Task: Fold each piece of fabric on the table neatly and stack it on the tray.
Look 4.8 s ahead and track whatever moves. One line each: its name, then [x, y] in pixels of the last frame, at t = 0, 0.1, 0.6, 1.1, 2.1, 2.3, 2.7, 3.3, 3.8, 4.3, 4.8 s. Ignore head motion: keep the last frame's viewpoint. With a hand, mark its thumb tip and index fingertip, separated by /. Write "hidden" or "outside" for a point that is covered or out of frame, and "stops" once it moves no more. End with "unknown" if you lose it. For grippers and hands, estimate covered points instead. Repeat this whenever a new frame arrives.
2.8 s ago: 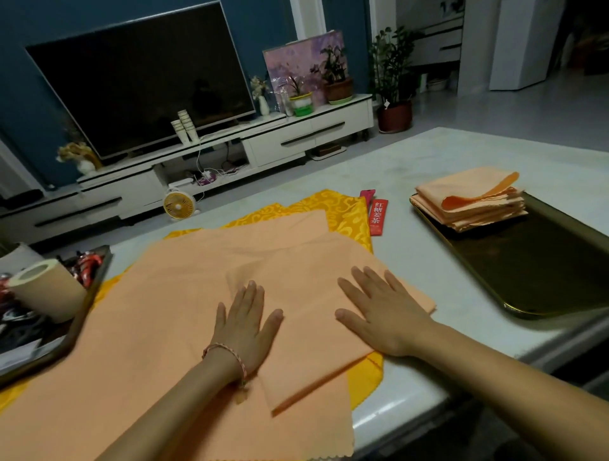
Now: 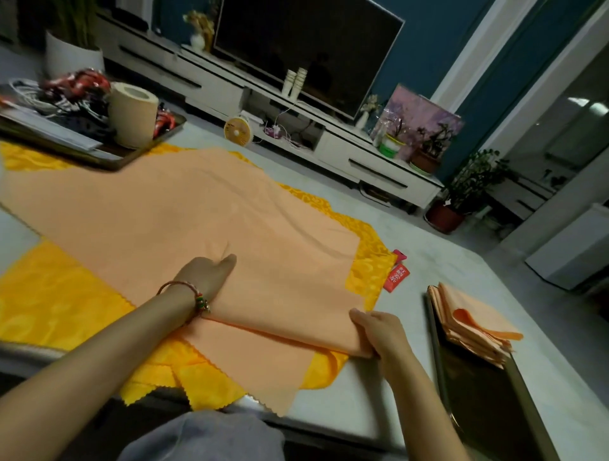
peach cloth napkin: [285, 309] [291, 310] [288, 308] [265, 306] [302, 291] [311, 290] [337, 287] [369, 274] [479, 306] stops
left hand: [232, 255]/[223, 282] [230, 264]/[222, 289] [234, 277]/[219, 274] [228, 275]/[198, 267] [282, 250]/[288, 256] [285, 250]/[279, 269] [330, 234]/[326, 238] [365, 268]/[350, 231] [431, 303]/[445, 297] [392, 278]/[404, 282] [282, 330]/[295, 311]
right hand: [352, 306]/[353, 319] [354, 313]/[357, 325] [351, 295]/[362, 307] [267, 286]/[281, 261] [324, 257]/[310, 269] [333, 256]/[326, 256] [373, 252]/[361, 244] [391, 291]/[392, 274] [515, 317]/[517, 318] [525, 316]/[537, 314] [300, 323]/[285, 309]

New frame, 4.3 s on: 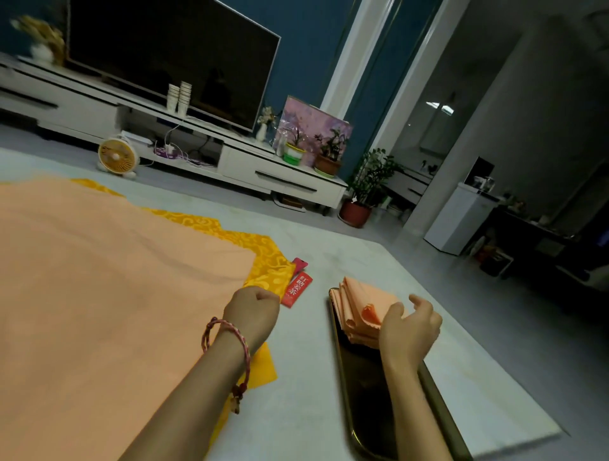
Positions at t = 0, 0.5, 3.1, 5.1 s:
peach cloth napkin: [86, 304] [86, 304] [94, 392] [98, 360]
left hand: [272, 298]/[283, 301] [101, 426]/[122, 390] outside outside
right hand: [406, 303]/[416, 297] [141, 398]/[117, 386] [236, 345]/[241, 356] [82, 353]/[106, 311]

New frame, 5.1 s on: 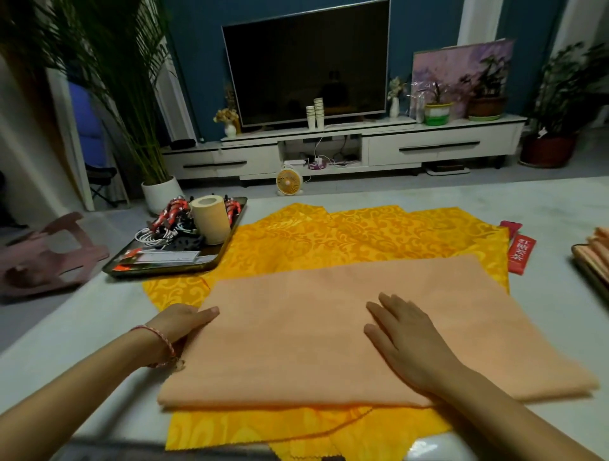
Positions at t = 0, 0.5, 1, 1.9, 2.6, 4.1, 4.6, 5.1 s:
peach cloth napkin: [347, 333] [359, 321] [448, 350] [449, 326] [441, 334] [419, 334] [413, 338] [413, 322]
right hand: [364, 321]/[363, 292] [443, 301]/[435, 291] [512, 269]/[500, 303] [499, 304]/[490, 277] [447, 331]/[443, 299] [472, 312]/[482, 274] [482, 302]/[481, 283] [394, 295]/[408, 250]

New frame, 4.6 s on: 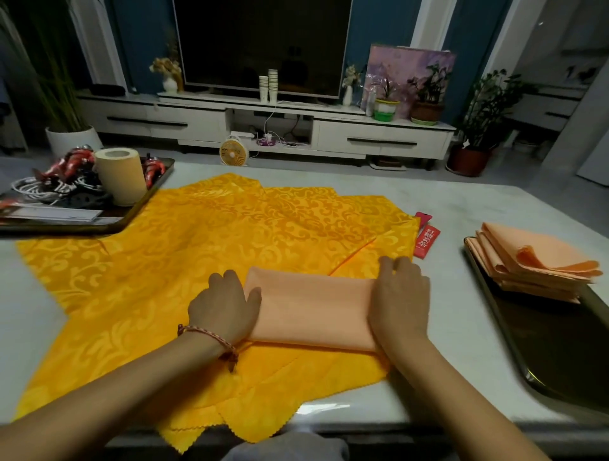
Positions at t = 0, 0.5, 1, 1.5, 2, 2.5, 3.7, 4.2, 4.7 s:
peach cloth napkin: [319, 310] [316, 294] [370, 278] [378, 260] [415, 277] [511, 223] [543, 244] stops
left hand: [256, 280]/[232, 280] [290, 232]/[295, 229] [318, 225]/[343, 262] [348, 237]/[353, 240] [404, 250]/[393, 220] [502, 224]/[466, 203] [317, 317]/[291, 263] [227, 305]/[222, 312] [236, 347]/[248, 274]
right hand: [384, 280]/[386, 262] [303, 267]/[325, 226] [378, 238]/[368, 240] [399, 248]/[401, 231] [441, 235]/[434, 235] [556, 212]/[557, 198] [460, 252]/[459, 240] [308, 335]/[300, 307] [304, 274]/[306, 269]

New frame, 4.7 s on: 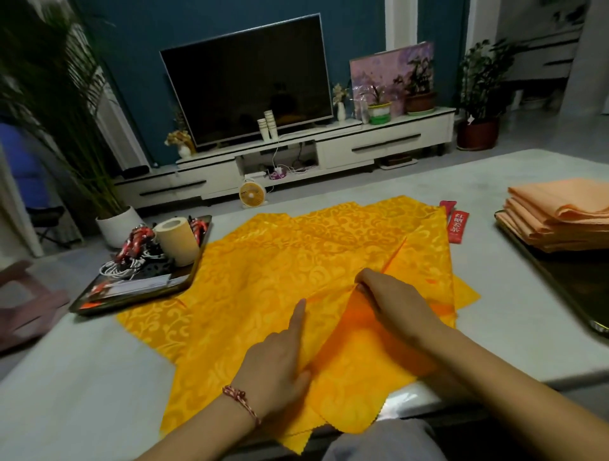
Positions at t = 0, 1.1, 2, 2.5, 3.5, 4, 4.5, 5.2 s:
yellow patterned cloth napkin: [290, 295] [311, 331] [285, 300] [269, 308] [269, 316] [302, 302] [380, 300] [386, 284]
left hand: [315, 359]/[308, 295] [205, 329]/[189, 332] [209, 285]/[202, 292] [190, 317]/[178, 316] [193, 322]/[182, 336] unknown
right hand: [354, 283]/[354, 279] [412, 236]/[418, 229] [338, 260]/[335, 241] [290, 316]/[292, 284] [282, 332]/[282, 297] [366, 282]/[358, 279] [435, 242]/[412, 266] [445, 280]/[441, 272]

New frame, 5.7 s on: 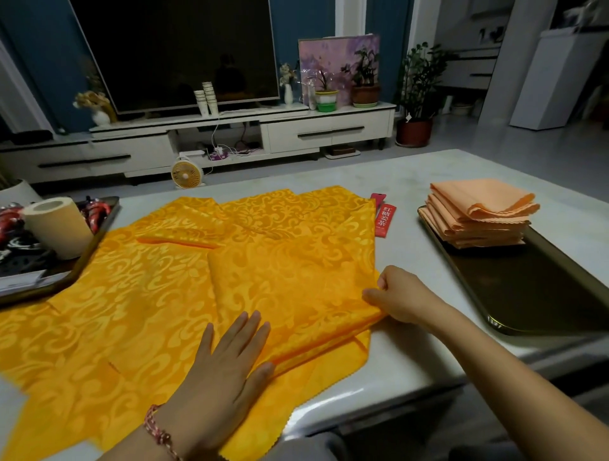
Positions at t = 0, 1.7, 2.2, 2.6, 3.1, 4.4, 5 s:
yellow patterned cloth napkin: [290, 299] [299, 351] [292, 323] [290, 319] [264, 319] [374, 307] [444, 247]
left hand: [273, 367]/[268, 311] [228, 392]/[242, 383] [214, 303]/[195, 339] [218, 298]/[197, 310] [232, 278]/[212, 294] [323, 248]/[321, 277] [424, 222]/[393, 205]
right hand: [360, 284]/[377, 287] [373, 345]/[385, 350] [345, 275]/[352, 284] [352, 267]/[361, 252] [250, 302]/[260, 255] [383, 237]/[375, 239] [460, 233]/[463, 227]

